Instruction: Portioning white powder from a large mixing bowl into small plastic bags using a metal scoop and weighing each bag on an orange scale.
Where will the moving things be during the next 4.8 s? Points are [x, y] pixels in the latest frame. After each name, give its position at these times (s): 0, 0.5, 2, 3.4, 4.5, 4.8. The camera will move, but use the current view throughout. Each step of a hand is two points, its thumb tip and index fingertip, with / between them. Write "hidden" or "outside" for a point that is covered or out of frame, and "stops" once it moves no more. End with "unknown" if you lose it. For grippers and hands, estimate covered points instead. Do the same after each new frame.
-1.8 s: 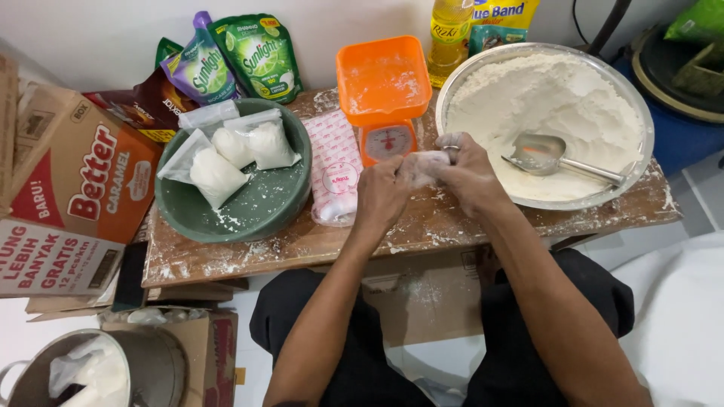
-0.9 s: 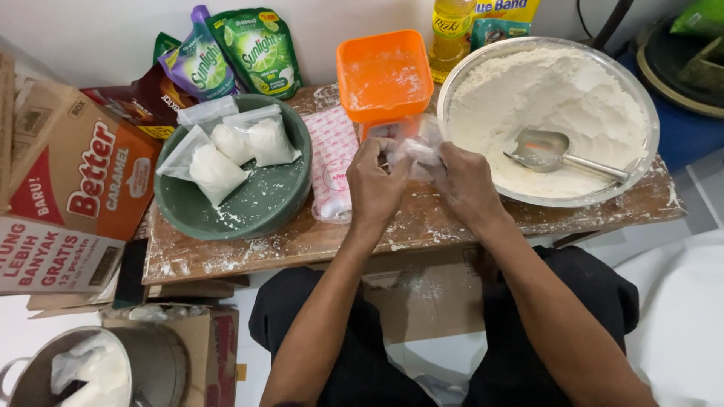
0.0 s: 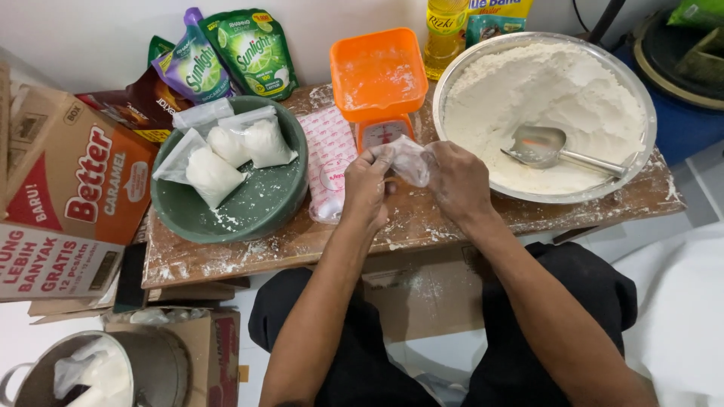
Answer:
small clear plastic bag: [408, 161] [413, 161] [426, 163] [491, 141] [515, 135] [521, 133]
left hand: [393, 147]/[395, 150] [383, 146]/[391, 154] [408, 169]/[416, 142] [497, 141]/[485, 133] [504, 114]/[495, 121] [507, 111]/[498, 118]
right hand: [421, 157]/[430, 162] [435, 137]/[434, 142] [414, 166]/[425, 139] [500, 134]/[520, 107] [574, 165]/[579, 167] [564, 163]/[570, 172]

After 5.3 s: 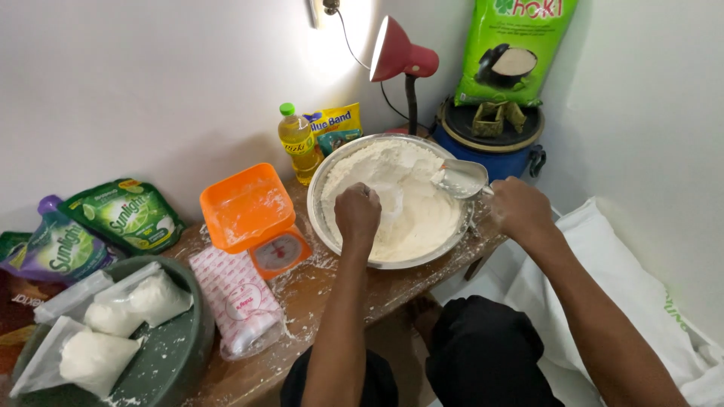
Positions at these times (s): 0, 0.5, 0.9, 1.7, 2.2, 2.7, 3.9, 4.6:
small clear plastic bag: [389, 206] [393, 206] [395, 205] [404, 218] [403, 214] [396, 206] [397, 213] [389, 223]
metal scoop: [469, 180] [456, 177] [458, 180] [443, 206] [422, 199] [449, 191] hidden hidden
left hand: [370, 195]/[372, 200] [375, 195]/[376, 201] [376, 196]/[378, 201] [391, 202]/[393, 202] [390, 201]/[392, 200] [376, 194]/[379, 194] [378, 204]/[388, 198] [377, 215]/[364, 213]
right hand: [491, 197]/[495, 208] [466, 191]/[474, 194] [468, 193]/[476, 195] [460, 210]/[473, 215] [436, 190]/[448, 206] [478, 195]/[484, 205] [408, 202]/[425, 207] [404, 203]/[410, 212]

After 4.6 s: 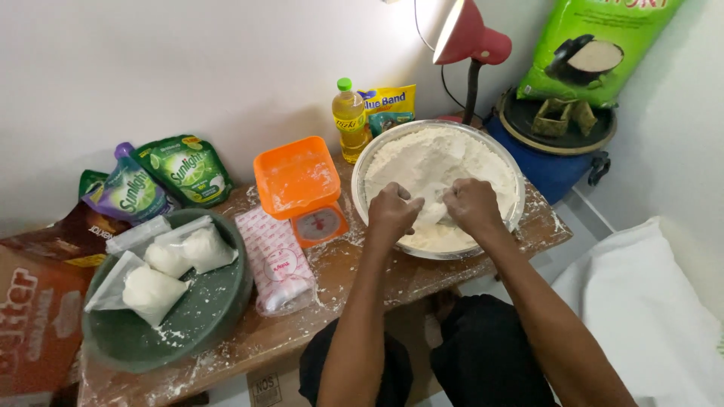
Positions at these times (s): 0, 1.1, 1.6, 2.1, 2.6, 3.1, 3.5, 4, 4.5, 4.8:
small clear plastic bag: [431, 211] [323, 158] [297, 178] [293, 183] [293, 177] stops
left hand: [422, 202]/[408, 199] [294, 152]/[301, 151] [273, 168]/[278, 177] [269, 163]/[267, 191] [244, 209]/[257, 221] [265, 263]/[270, 267] [275, 268]/[280, 271] [280, 266]/[286, 265] [278, 209]/[279, 213] [270, 174]/[259, 171]
right hand: [450, 194]/[454, 204] [342, 149]/[347, 153] [310, 166]/[319, 173] [287, 161]/[320, 183] [318, 190]/[338, 185] [365, 233]/[376, 226] [381, 242]/[387, 237] [363, 237]/[370, 233] [324, 198]/[333, 198] [310, 165]/[325, 171]

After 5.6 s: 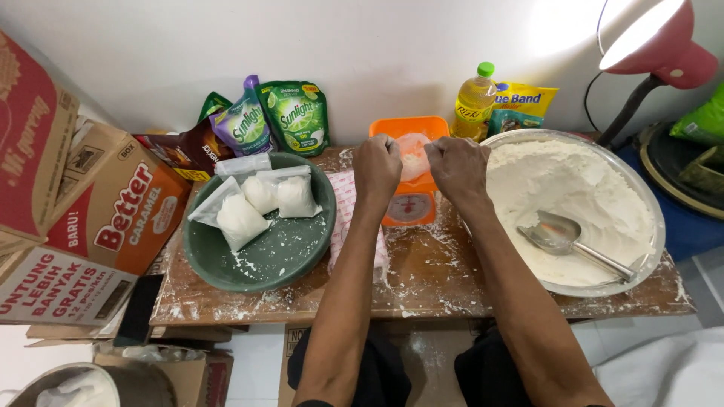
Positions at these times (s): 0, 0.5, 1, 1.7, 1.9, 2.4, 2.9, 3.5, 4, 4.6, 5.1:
small clear plastic bag: [412, 156] [439, 144] [518, 170] [561, 230] [546, 225] [535, 222] [554, 225] [561, 232] [569, 232] [568, 231] [565, 237]
metal scoop: [568, 240] [568, 240] [568, 240] [565, 239] [564, 239] [562, 239] [650, 249] [643, 240] [640, 234] [670, 252] [609, 247]
left hand: [391, 146]/[389, 162] [421, 130]/[417, 139] [497, 157]/[492, 151] [558, 211]/[546, 213] [537, 206]/[531, 209] [530, 205]/[521, 206] [548, 206]/[540, 210] [555, 212]/[547, 215] [561, 213]/[553, 217] [557, 211]/[550, 216] [563, 220]/[556, 223]
right hand: [430, 145]/[437, 165] [454, 137]/[457, 146] [543, 159]/[538, 168] [585, 217]/[585, 232] [572, 232]/[582, 244] [585, 257]/[578, 260] [686, 289]/[668, 293] [646, 267]/[651, 279] [638, 258]/[644, 268] [671, 271]/[680, 299] [635, 243]/[641, 272]

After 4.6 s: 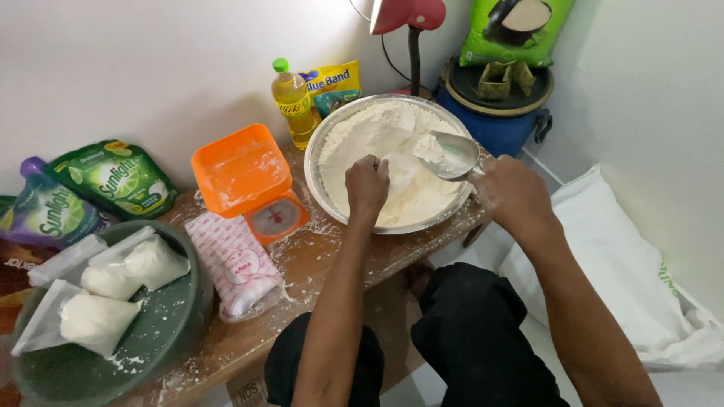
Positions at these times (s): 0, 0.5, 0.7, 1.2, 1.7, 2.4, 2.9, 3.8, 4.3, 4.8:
small clear plastic bag: [400, 174] [401, 180] [399, 177] [384, 176] [376, 180] [377, 183] [371, 179] [284, 152] [236, 159] [239, 171]
metal scoop: [456, 158] [420, 175] [411, 172] [434, 165] [411, 180] [407, 187] stops
left hand: [384, 162]/[384, 169] [392, 167]/[391, 172] [389, 168]/[388, 171] [365, 166]/[367, 167] [360, 170]/[361, 171] [364, 170]/[366, 170] [356, 166]/[352, 158] [259, 145]/[256, 139] [209, 155]/[208, 151] [213, 157]/[205, 160]
right hand: [465, 173]/[481, 190] [437, 163]/[450, 183] [424, 151]/[439, 175] [459, 162]/[460, 175] [432, 179]/[435, 187] [404, 174]/[408, 180] [387, 167]/[392, 178] [302, 138]/[316, 148] [249, 143]/[260, 150] [244, 154]/[270, 165]

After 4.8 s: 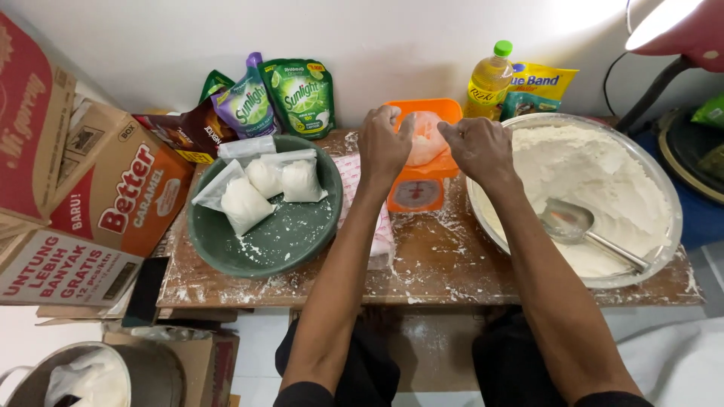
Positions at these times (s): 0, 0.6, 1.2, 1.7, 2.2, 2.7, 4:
small clear plastic bag: [423, 138] [425, 139] [425, 139] [425, 139] [425, 139] [423, 130] [501, 124]
left hand: [413, 116]/[400, 115] [382, 174]/[380, 180] [371, 209]/[372, 214] [389, 211]/[388, 215] [403, 155]/[400, 163] [412, 120]/[398, 122] [482, 111]/[478, 117]
right hand: [440, 125]/[452, 144] [469, 181]/[478, 187] [482, 214]/[484, 215] [474, 213]/[476, 212] [460, 169]/[464, 171] [443, 120]/[450, 130] [527, 114]/[527, 132]

